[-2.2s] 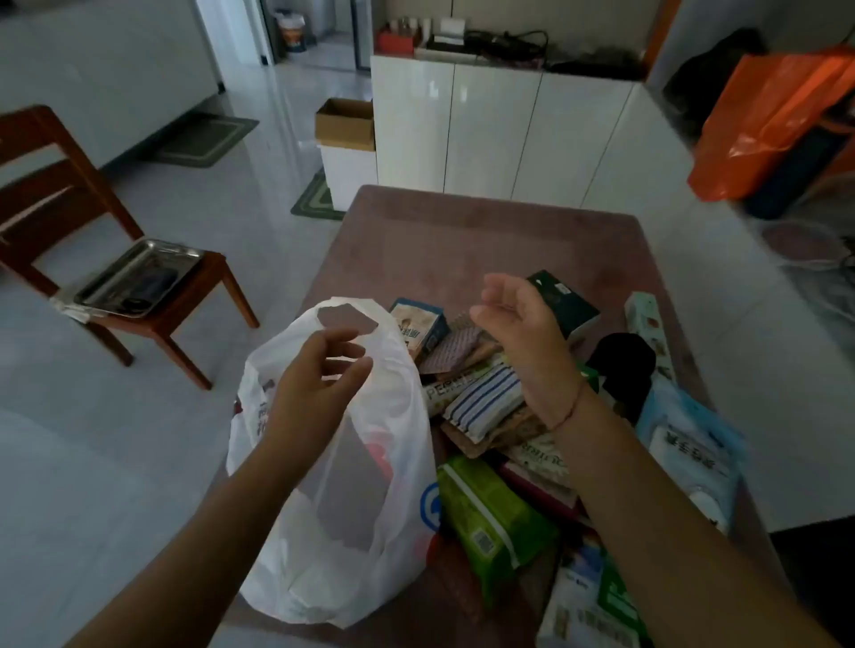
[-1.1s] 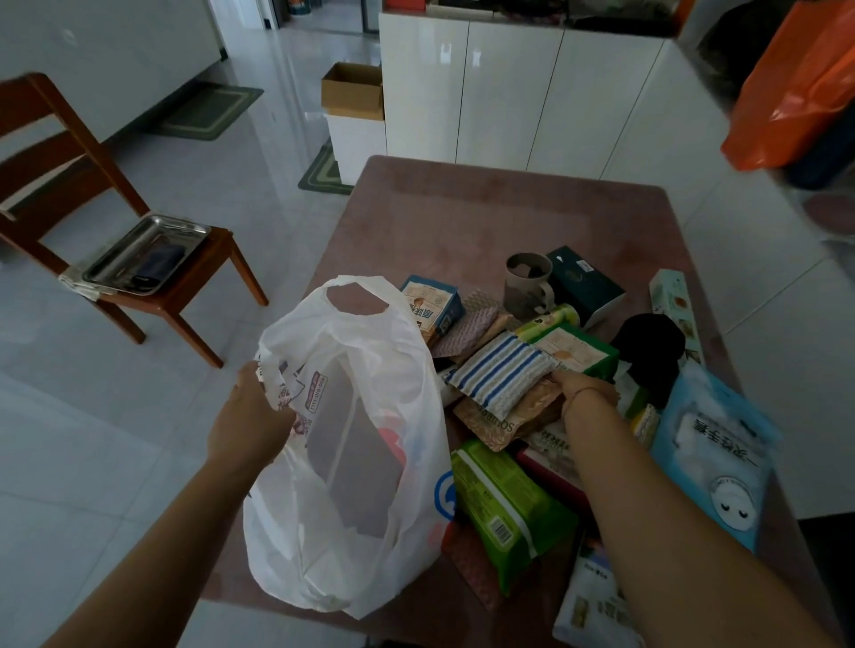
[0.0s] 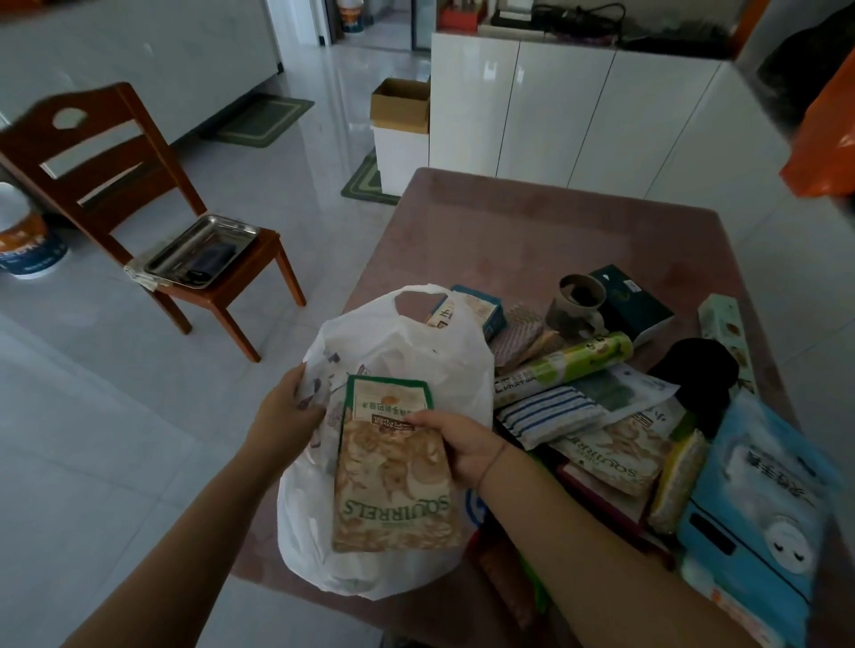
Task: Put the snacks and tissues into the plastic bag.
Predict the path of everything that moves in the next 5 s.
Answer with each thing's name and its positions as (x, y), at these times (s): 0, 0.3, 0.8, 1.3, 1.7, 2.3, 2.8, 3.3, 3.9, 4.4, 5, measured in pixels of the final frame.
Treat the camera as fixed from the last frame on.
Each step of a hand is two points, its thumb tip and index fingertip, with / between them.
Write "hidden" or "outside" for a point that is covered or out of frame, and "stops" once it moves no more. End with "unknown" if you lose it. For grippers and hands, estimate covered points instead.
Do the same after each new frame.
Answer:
white plastic bag: (385, 434) (385, 425) (381, 408) (385, 409) (393, 424) (382, 430) (384, 415) (373, 423) (373, 431) stops
tan and dark green snack bag: (393, 465) (374, 445) (359, 421) (377, 399) stops
green tissue pack: (532, 581) (532, 581) (532, 581) (532, 581) (533, 533) (517, 475) (346, 424) (339, 474) (347, 481) stops
purple-grey scouring pad: (516, 339) (516, 339) (516, 339) (516, 339) (516, 339) (516, 339) (516, 339) (516, 339) (516, 339) (501, 344) (372, 406)
left hand: (334, 394)/(321, 370) (320, 403)/(327, 383) (303, 395)/(319, 389) (297, 382)/(313, 384) (327, 381)/(321, 380) (313, 379)/(327, 392) (294, 368)/(309, 383) (291, 369)/(305, 368) (319, 364)/(301, 361) (317, 365)/(301, 364) (297, 352)/(312, 368)
right hand: (402, 423)/(389, 428) (395, 408)/(383, 410) (375, 392)/(379, 391) (393, 517)/(405, 480) (480, 460)/(483, 446) (486, 462)/(531, 391) (331, 399)/(392, 361) (330, 488)/(332, 423) (543, 377)/(590, 374) (508, 319)/(530, 333) (387, 398)/(381, 384)

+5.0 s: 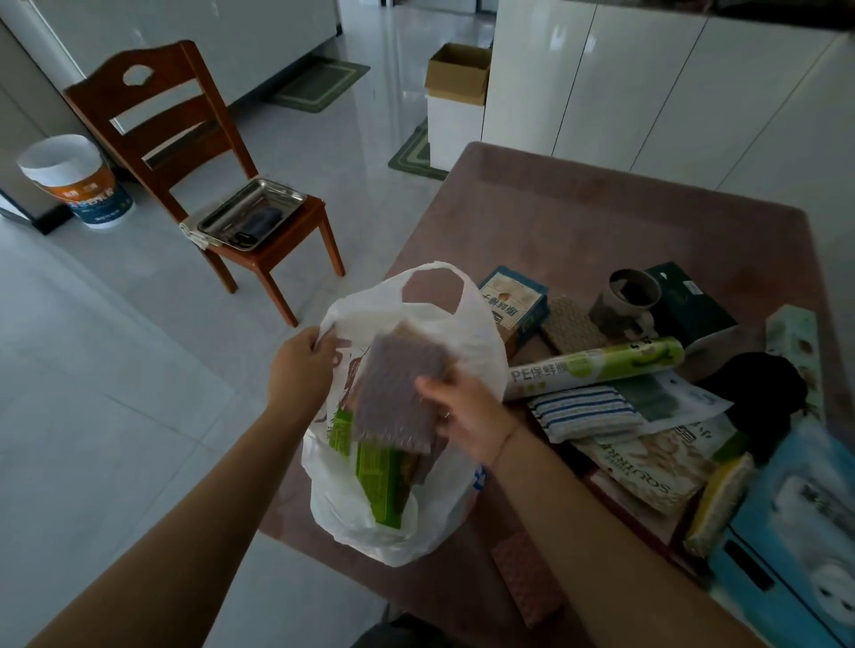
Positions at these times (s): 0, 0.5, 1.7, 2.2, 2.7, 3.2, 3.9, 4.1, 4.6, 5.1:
white plastic bag: (405, 414) (402, 409) (407, 411) (405, 390) (388, 407) (405, 398) (410, 401) (423, 412) (439, 421) (439, 422)
purple-grey scouring pad: (399, 390) (382, 366) (384, 347) stops
tan and blue snack bag: (512, 306) (512, 306) (564, 267) (390, 475) (427, 464) (412, 410) (437, 362) (460, 416) (488, 430) (488, 430)
blue and white striped sponge: (584, 413) (584, 413) (584, 413) (584, 413) (584, 413) (584, 413) (584, 413) (584, 413) (584, 413) (633, 409)
left hand: (331, 326)/(344, 343) (330, 315)/(312, 312) (356, 319)/(349, 320) (333, 299)/(347, 316) (303, 297)/(315, 305) (400, 320)/(399, 266) (410, 254)/(418, 255) (402, 243)/(413, 243) (444, 292)/(432, 267) (442, 307)/(430, 277)
right hand: (416, 383)/(411, 367) (398, 355)/(411, 367) (568, 243)/(590, 266) (396, 419)/(380, 423) (429, 415)/(414, 418) (436, 363)/(424, 358) (454, 346)/(458, 326) (469, 398)/(477, 379) (601, 369)/(635, 384) (621, 393)/(628, 400)

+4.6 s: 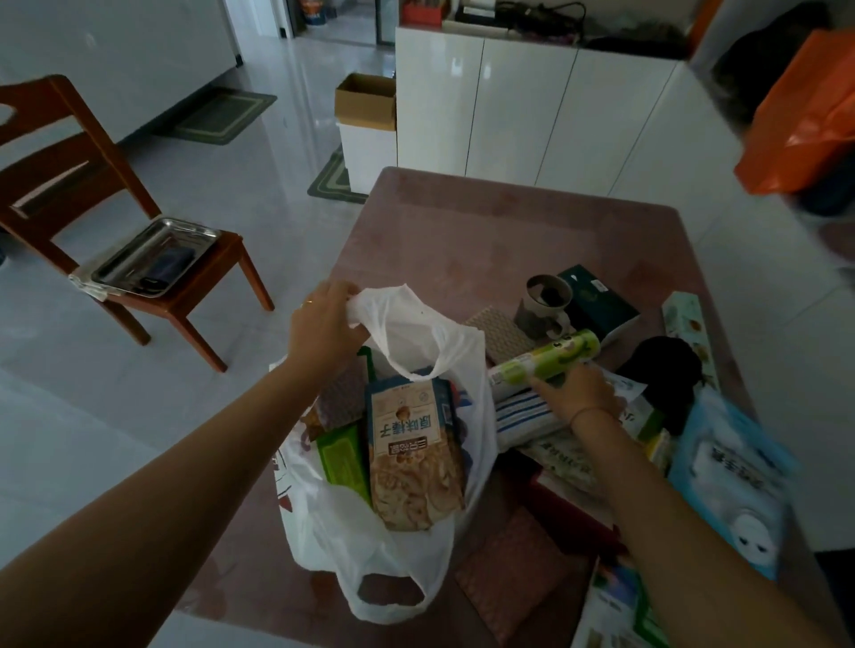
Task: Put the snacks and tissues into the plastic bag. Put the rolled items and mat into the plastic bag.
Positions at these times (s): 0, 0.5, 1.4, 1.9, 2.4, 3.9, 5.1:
white plastic bag: (385, 452) (385, 453) (356, 446) (387, 448) (392, 436) (388, 438) (385, 429)
blue and white striped sponge: (526, 415) (557, 412) (638, 383) (392, 386) (441, 369) stops
yellow striped sponge: (659, 450) (659, 450) (634, 441) (380, 436) (436, 418) stops
green cling film roll: (542, 363) (542, 363) (542, 363) (542, 363) (552, 359) (406, 422) (384, 449)
left hand: (372, 320)/(357, 296) (372, 335)/(357, 306) (370, 326)/(344, 275) (369, 306)/(363, 288) (392, 306)/(388, 277) (367, 256)/(372, 281) (392, 315)/(342, 270)
right hand: (532, 373)/(564, 381) (552, 393)/(559, 399) (605, 361)/(632, 330) (377, 366)/(405, 346) (509, 395)/(492, 353) (356, 362)/(379, 380) (443, 492)/(453, 488)

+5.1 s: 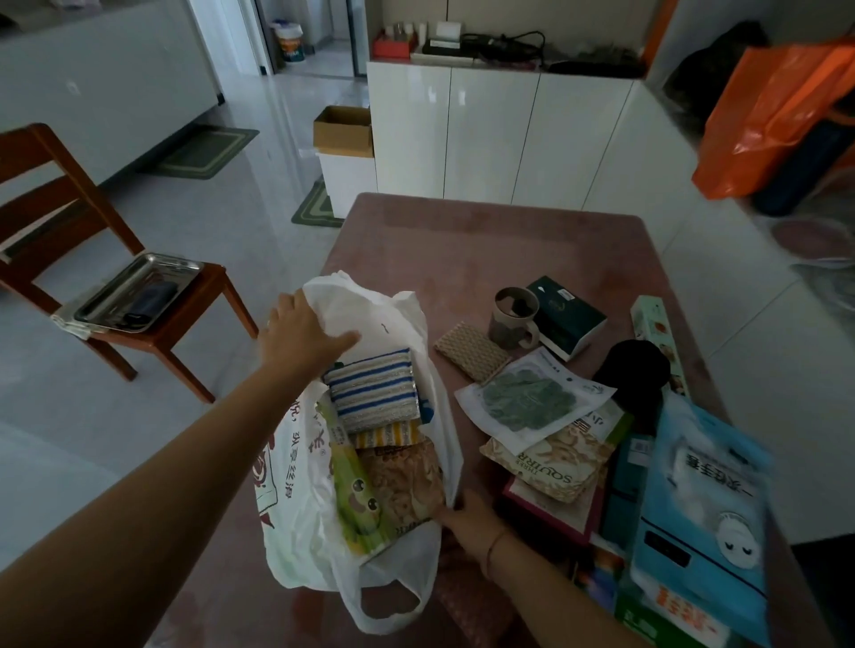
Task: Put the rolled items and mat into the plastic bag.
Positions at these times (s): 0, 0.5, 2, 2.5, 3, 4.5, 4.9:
white plastic bag: (358, 448) (341, 422) (390, 404) (388, 421) (384, 448) (391, 460) (387, 460)
tan scouring pad: (472, 351) (472, 351) (471, 348) (481, 346) (534, 520) (342, 356) (334, 421)
left hand: (358, 335)/(309, 295) (283, 315)/(288, 337) (370, 273)/(368, 280) (378, 280)/(373, 283) (376, 323)/(345, 296) (309, 328)/(320, 355) (314, 331)/(319, 356)
right hand: (420, 507)/(431, 503) (399, 469)/(383, 435) (472, 358)/(506, 344) (491, 345)/(504, 338) (539, 531)/(539, 518) (337, 376)/(376, 303) (377, 399)/(367, 386)

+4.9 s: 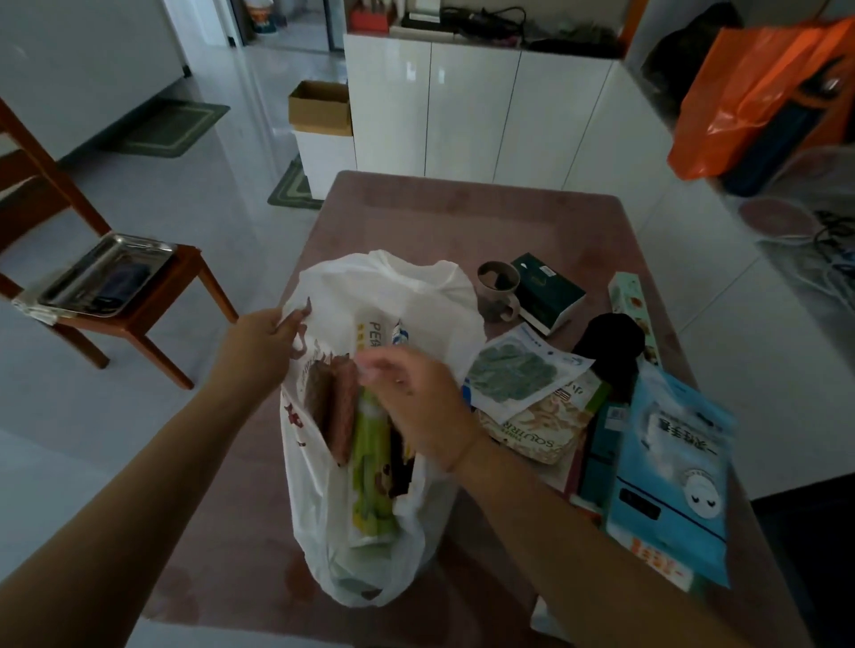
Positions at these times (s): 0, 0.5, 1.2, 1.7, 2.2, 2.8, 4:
white packet with green contents: (518, 371) (515, 370) (597, 328) (382, 368) (333, 370) hidden hidden
tan and light green snack bag: (548, 420) (548, 420) (548, 420) (548, 420) (548, 420) (537, 403) (529, 377)
left hand: (303, 302)/(308, 328) (328, 298)/(334, 324) (319, 297)/(326, 325) (313, 304)/(327, 323) (321, 301)/(328, 335) (384, 301)/(346, 243) (338, 338)/(309, 277)
right hand: (368, 367)/(358, 355) (541, 362)/(541, 371) (633, 314)/(652, 279) (411, 352)/(418, 367) (321, 390)/(335, 375) (564, 384)/(602, 406) (567, 368)/(567, 382)

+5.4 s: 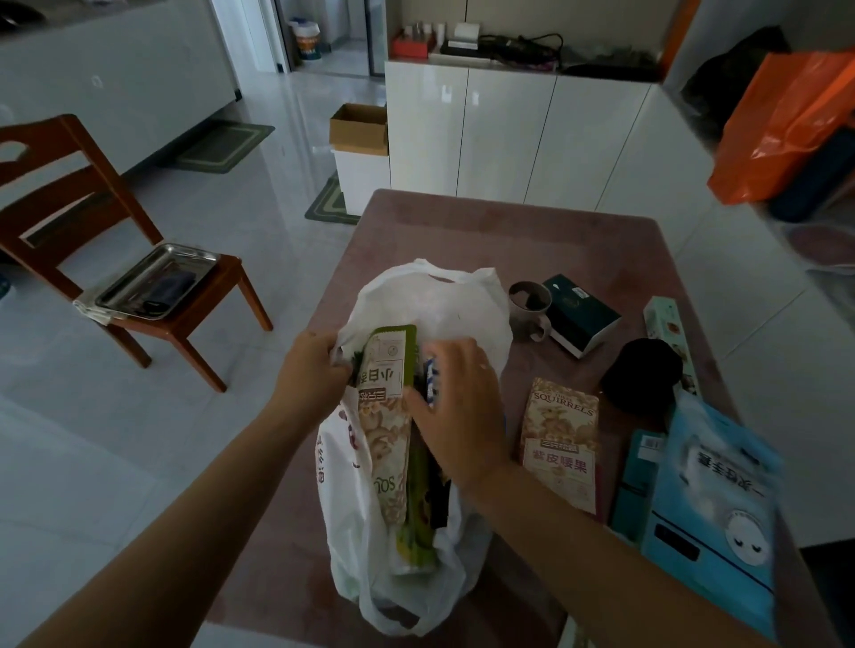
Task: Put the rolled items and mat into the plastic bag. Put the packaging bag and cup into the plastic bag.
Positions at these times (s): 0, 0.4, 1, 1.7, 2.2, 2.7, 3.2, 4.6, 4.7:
white plastic bag: (412, 448) (409, 454) (416, 442) (421, 457) (438, 440) (389, 421) (430, 416) (434, 399) (440, 401)
tan and red snack bag: (560, 445) (560, 445) (560, 445) (560, 445) (560, 445) (560, 445) (560, 445) (434, 351) (413, 377)
left hand: (352, 355)/(359, 348) (348, 357)/(357, 355) (346, 341)/(347, 321) (345, 358)/(361, 346) (336, 329)/(328, 300) (349, 304)/(353, 322) (382, 307)/(358, 305) (353, 309)/(363, 333) (355, 305)/(366, 332)
right hand: (405, 382)/(427, 347) (441, 506)/(465, 540) (511, 470)/(534, 463) (468, 598)/(437, 584) (564, 496)/(544, 501) (484, 358)/(464, 359) (584, 383)/(573, 394) (458, 335)/(461, 325) (436, 355)/(436, 349)

